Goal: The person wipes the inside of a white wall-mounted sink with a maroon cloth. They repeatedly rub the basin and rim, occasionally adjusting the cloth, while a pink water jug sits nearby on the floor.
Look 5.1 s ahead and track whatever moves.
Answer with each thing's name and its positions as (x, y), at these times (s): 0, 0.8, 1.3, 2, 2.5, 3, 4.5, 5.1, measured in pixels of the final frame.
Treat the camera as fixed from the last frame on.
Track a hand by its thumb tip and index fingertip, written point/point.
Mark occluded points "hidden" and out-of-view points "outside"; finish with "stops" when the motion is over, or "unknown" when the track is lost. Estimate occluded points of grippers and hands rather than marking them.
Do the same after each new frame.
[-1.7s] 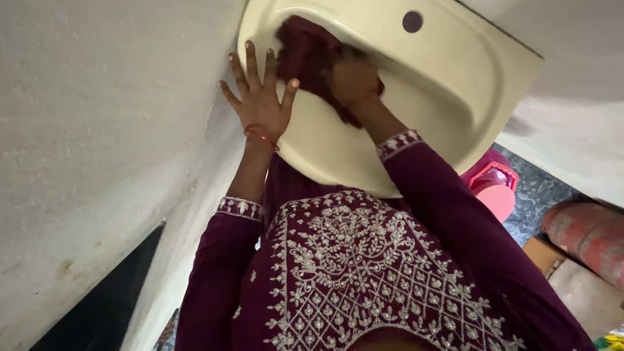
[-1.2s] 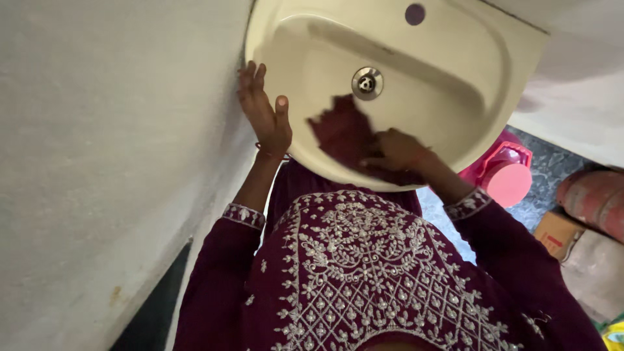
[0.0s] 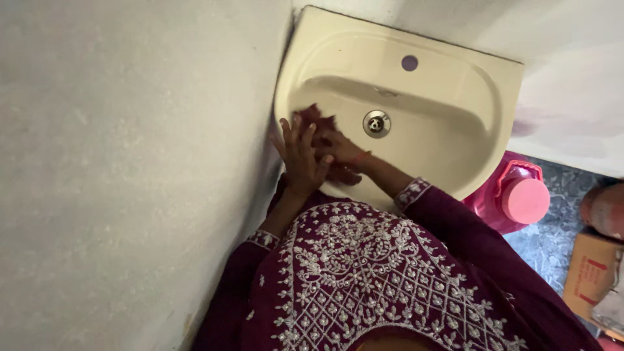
maroon cloth: (322, 141) (310, 57) (299, 105) (378, 84) (458, 77) (326, 64) (434, 87) (377, 57)
left hand: (330, 156)/(309, 124) (335, 157)/(305, 123) (336, 154)/(309, 120) (336, 150)/(313, 116) (334, 151)/(312, 119) (334, 150)/(312, 119) (323, 157)/(309, 130) (354, 103)/(332, 67)
right hand: (315, 151)/(310, 135) (292, 109)/(285, 70) (291, 140)/(274, 119) (375, 103)/(380, 74) (407, 109)/(455, 76) (310, 89)/(316, 72) (411, 118)/(428, 87) (366, 83)/(376, 50)

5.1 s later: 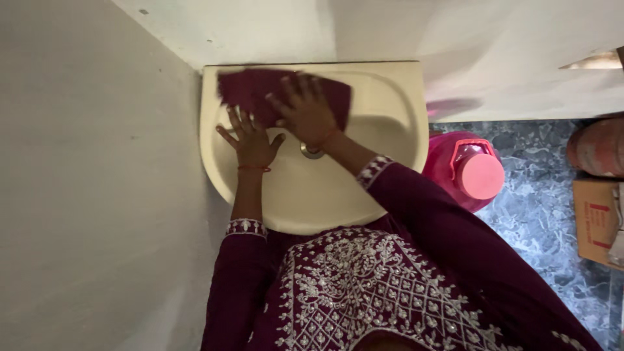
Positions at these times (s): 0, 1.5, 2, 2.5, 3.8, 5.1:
maroon cloth: (280, 97) (384, 95) (407, 138) (384, 104) (284, 165) (265, 168)
left hand: (284, 137)/(252, 112) (370, 178)/(365, 145) (350, 217)/(342, 194) (346, 214)/(338, 198) (317, 221)/(296, 202) (291, 216)/(270, 205)
right hand: (278, 122)/(277, 90) (394, 114)/(392, 93) (403, 156)/(411, 137) (399, 114)/(407, 90) (300, 195)/(285, 164) (252, 149)/(259, 126)

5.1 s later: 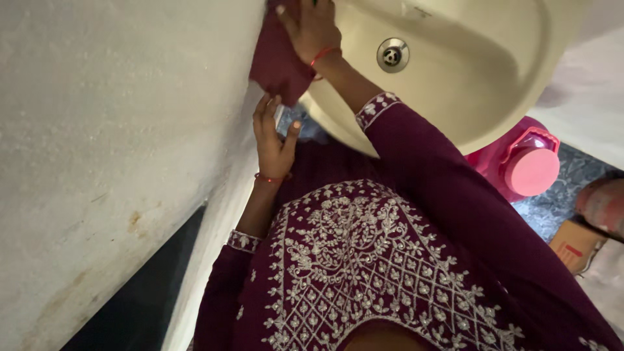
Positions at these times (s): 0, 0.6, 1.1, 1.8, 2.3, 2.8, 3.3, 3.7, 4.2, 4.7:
maroon cloth: (285, 54) (429, 124) (311, 84) (363, 148) (280, 62) (323, 26) (348, 12) (315, 17) (321, 7) (322, 6)
left hand: (298, 120)/(278, 97) (321, 110)/(300, 79) (318, 98)/(286, 65) (274, 120)/(246, 83) (311, 137)/(284, 99) (341, 122)/(334, 92) (326, 108)/(320, 85) (318, 87)/(312, 64) (318, 92)/(312, 51) (318, 90)/(312, 51)
right hand: (279, 20)/outside (415, 139)/(412, 108) (295, 108)/(285, 73) (350, 175)/(331, 134) (275, 92)/(261, 66) (308, 15)/outside outside (318, 43)/(321, 23) (314, 32)/(316, 7) (321, 35)/(324, 16)

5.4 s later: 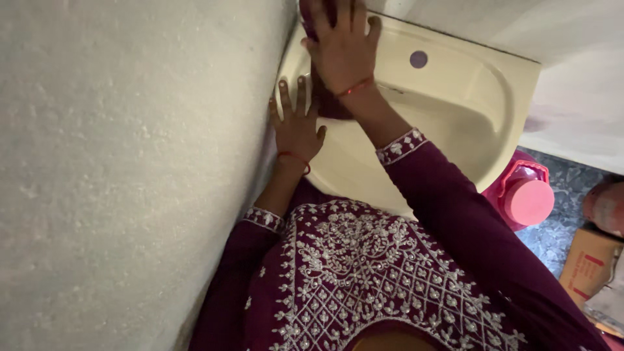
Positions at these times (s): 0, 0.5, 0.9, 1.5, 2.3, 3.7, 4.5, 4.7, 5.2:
maroon cloth: (330, 54) (378, 50) (472, 76) (357, 50) (397, 72) (476, 147) (384, 151) (356, 145) (367, 137)
left hand: (323, 130)/(316, 92) (324, 130)/(315, 97) (325, 128)/(317, 95) (324, 129)/(317, 97) (358, 117)/(366, 54) (356, 103)/(363, 63) (335, 126)/(317, 100) stops
right hand: (308, 48)/(319, 12) (349, 76)/(373, 35) (426, 85)/(472, 61) (346, 84)/(351, 43) (373, 95)/(379, 54) (476, 160)/(477, 141) (362, 176)/(372, 140) (330, 177)/(331, 140) (351, 159)/(344, 130)

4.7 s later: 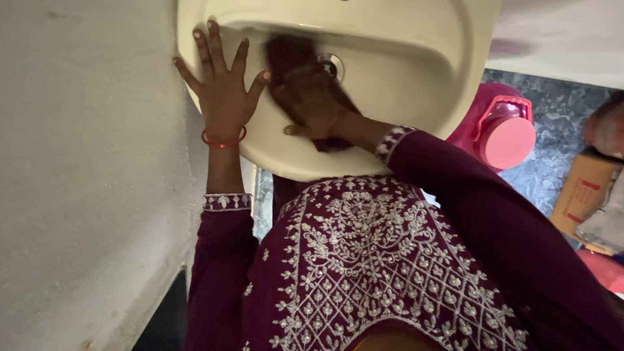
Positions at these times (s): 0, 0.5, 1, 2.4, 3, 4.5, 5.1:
maroon cloth: (307, 88) (318, 76) (370, 138) (333, 112) (347, 129) (325, 118) (391, 97)
left hand: (268, 70)/(244, 39) (270, 67)/(245, 38) (273, 94)/(241, 54) (277, 99)/(259, 70) (280, 99)/(263, 74) (260, 103)/(242, 65) (272, 100)/(252, 69)
right hand: (284, 131)/(276, 86) (304, 106)/(291, 72) (362, 163)/(347, 140) (302, 109)/(305, 84) (308, 130)/(302, 86) (289, 142)/(281, 123) (358, 97)/(379, 70)

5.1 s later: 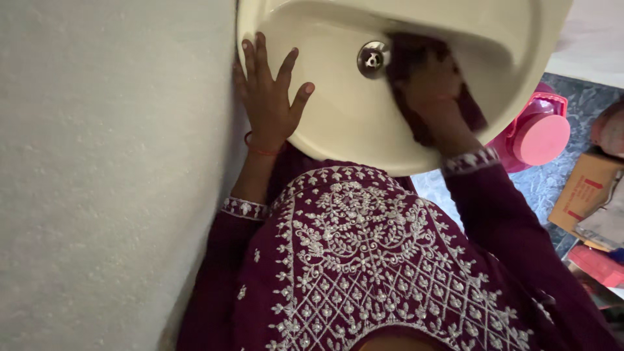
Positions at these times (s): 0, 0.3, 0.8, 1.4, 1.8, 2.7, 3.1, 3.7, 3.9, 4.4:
maroon cloth: (429, 86) (403, 95) (369, 78) (324, 123) (366, 67) (399, 75) (327, 122) (414, 129) (335, 141) (445, 142)
left hand: (314, 84)/(294, 49) (311, 81)/(291, 45) (313, 83)/(293, 53) (303, 90)/(272, 39) (309, 86)/(282, 40) (309, 81)/(292, 52) (307, 84)/(290, 53) (310, 80)/(287, 53) (301, 82)/(284, 53) (306, 86)/(288, 61)
right hand: (394, 83)/(418, 56) (374, 120)/(382, 95) (348, 114)/(339, 86) (306, 122)/(299, 102) (370, 66)/(368, 43) (380, 84)/(376, 54) (303, 124)/(300, 95) (389, 140)/(393, 123) (317, 154)/(304, 116) (417, 177)/(401, 140)

